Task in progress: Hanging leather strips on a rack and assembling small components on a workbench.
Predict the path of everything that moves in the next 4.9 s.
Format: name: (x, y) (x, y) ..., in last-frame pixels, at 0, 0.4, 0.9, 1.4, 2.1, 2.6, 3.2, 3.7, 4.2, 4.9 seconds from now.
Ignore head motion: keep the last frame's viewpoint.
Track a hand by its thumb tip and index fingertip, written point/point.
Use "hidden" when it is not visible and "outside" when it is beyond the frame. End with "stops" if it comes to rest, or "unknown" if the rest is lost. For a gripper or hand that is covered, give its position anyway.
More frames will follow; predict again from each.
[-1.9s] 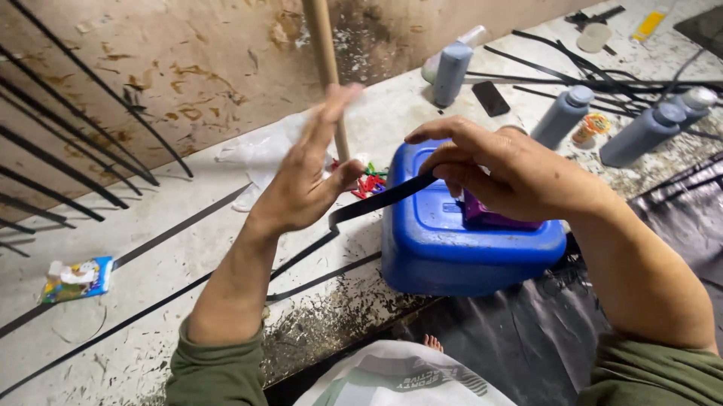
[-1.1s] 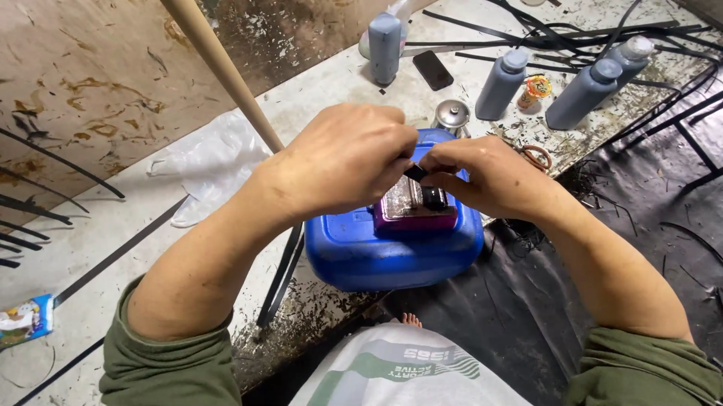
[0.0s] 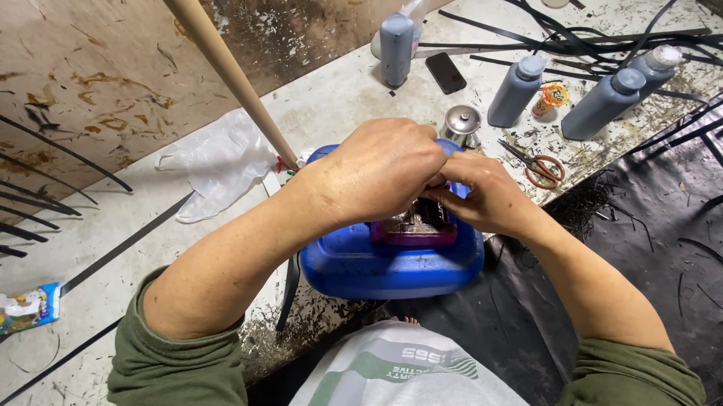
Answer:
black leather strip: (291, 282) (291, 286) (425, 183) (413, 168) (402, 178) (396, 195) (396, 201) (417, 204) (447, 204) (434, 200)
left hand: (424, 168)/(410, 179) (426, 172)/(411, 175) (415, 175)/(407, 172) (387, 153)/(394, 158) (378, 178)/(384, 170) (371, 197)/(375, 192) (370, 202)/(375, 200) (392, 207)/(396, 207) (419, 207)/(419, 211) (429, 207)/(434, 210)
right hand: (421, 194)/(429, 192) (421, 193)/(425, 188) (440, 190)/(438, 187) (443, 173)/(436, 169) (430, 187)/(430, 181) (423, 197)/(426, 196) (427, 203)/(427, 201) (448, 205)/(451, 204) (473, 209)/(479, 208) (446, 203)/(452, 202)

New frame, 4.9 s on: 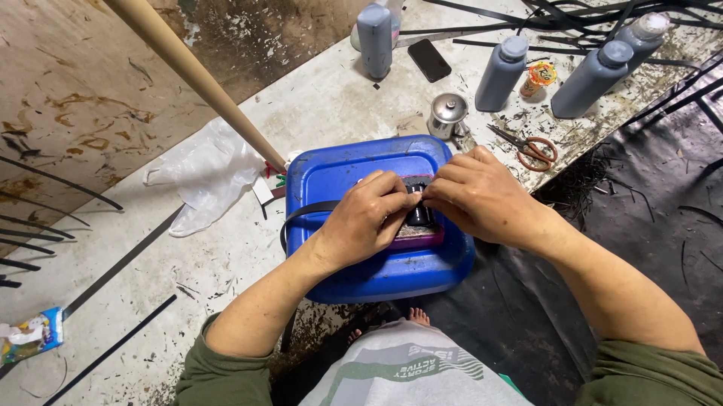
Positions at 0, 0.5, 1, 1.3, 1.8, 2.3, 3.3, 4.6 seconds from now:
black leather strip: (416, 197) (432, 200) (441, 199) (439, 199) (424, 204) (439, 201) stops
right hand: (429, 199)/(434, 198) (459, 195)/(464, 196) (495, 193)/(499, 192) (471, 205)/(469, 189) (432, 199)/(439, 197) (479, 195)/(483, 190) (528, 208)/(534, 187) (490, 195)/(498, 192)

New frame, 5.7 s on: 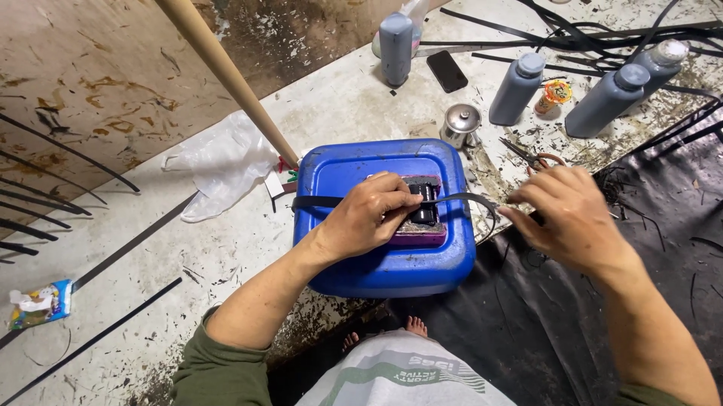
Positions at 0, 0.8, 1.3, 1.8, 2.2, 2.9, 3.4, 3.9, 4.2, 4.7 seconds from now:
black leather strip: (446, 198) (434, 203) (442, 204) (445, 204) (442, 203) (431, 205) (440, 205) (442, 209) (441, 206) (421, 205)
right hand: (498, 215)/(507, 201) (454, 199)/(462, 197) (521, 203)/(523, 201) (539, 216)/(546, 214) (474, 212)/(479, 198) (451, 200)/(456, 202) (505, 204)/(506, 203) (527, 218)/(530, 212) (471, 210)/(472, 196) (423, 202)/(434, 202)

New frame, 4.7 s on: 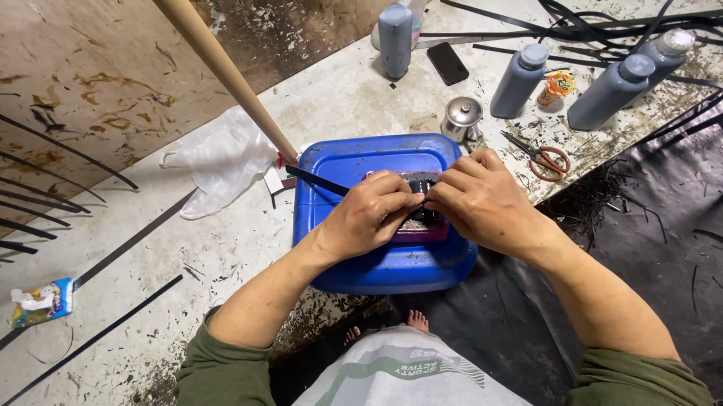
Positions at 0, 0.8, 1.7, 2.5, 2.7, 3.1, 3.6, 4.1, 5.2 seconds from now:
black leather strip: (425, 201) (451, 206) (450, 203) (432, 202) (435, 202) (446, 203) (463, 198) (475, 192) (449, 197)
left hand: (416, 205)/(419, 206) (416, 208)/(423, 199) (420, 207)/(424, 208) (416, 205)/(420, 207) (413, 204)/(419, 205) (416, 203)/(418, 204) (423, 198)/(421, 207) (430, 196)/(427, 204) (437, 203)/(438, 201)
right hand: (427, 197)/(439, 197) (499, 202)/(509, 202) (463, 209)/(460, 196) (439, 196)/(445, 197) (454, 196)/(460, 197) (476, 196)/(482, 198) (507, 184)/(503, 192) (540, 170)/(527, 185) (489, 168)/(494, 190)

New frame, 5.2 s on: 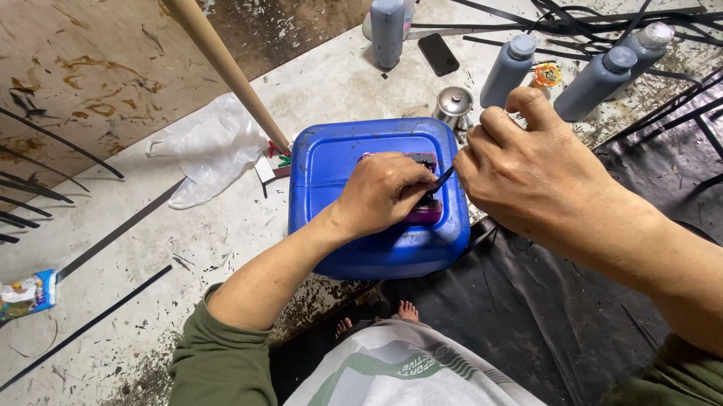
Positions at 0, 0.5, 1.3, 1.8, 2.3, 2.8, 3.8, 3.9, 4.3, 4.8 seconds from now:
black leather strip: (444, 178) (504, 163) (422, 344) (349, 405) (342, 383) (346, 352) (344, 366) (342, 369) (332, 391) (269, 398)
purple roller applicator box: (416, 198) (416, 198) (416, 198) (416, 198) (416, 198) (393, 188) (401, 175) stops
left hand: (432, 186)/(433, 184) (454, 167)/(460, 173) (452, 357)/(450, 372) outside (336, 387)/(342, 401) (352, 371)/(347, 376) (348, 385)/(342, 392) (348, 390)/(341, 397) (333, 405)/outside outside
right hand: (485, 147)/(489, 169) (565, 146)/(566, 167) (473, 378)/(469, 373) (417, 390)/(415, 390) (450, 255)/(456, 239) (393, 241)/(379, 160) (446, 219)/(450, 190) (457, 208)/(462, 189) (417, 312)/(418, 301) outside/(358, 399)

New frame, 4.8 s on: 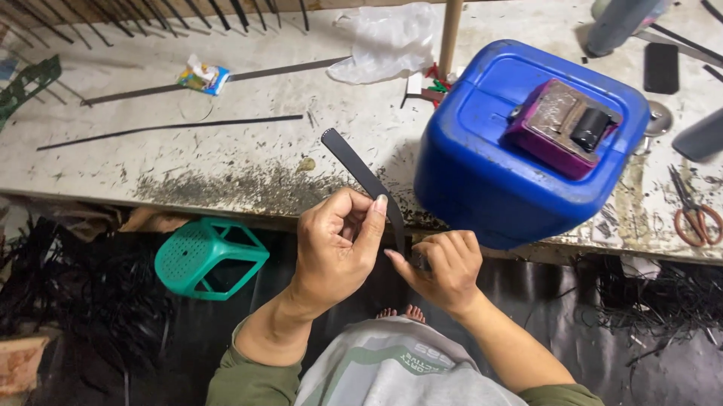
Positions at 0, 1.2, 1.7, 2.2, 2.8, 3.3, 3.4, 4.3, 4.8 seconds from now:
black leather strip: (373, 189) (237, 241) (113, 298) outside outside outside outside outside outside
left hand: (380, 203)/(380, 225) (277, 240)/(283, 260) (98, 305)/(112, 325) outside outside outside outside outside outside
right hand: (391, 253)/(417, 252) (300, 243)/(311, 248) (247, 277)/(265, 273) (146, 268)/(160, 268) (1, 291)/(14, 287) outside outside (23, 268)/(27, 261) (22, 233)/(16, 231)

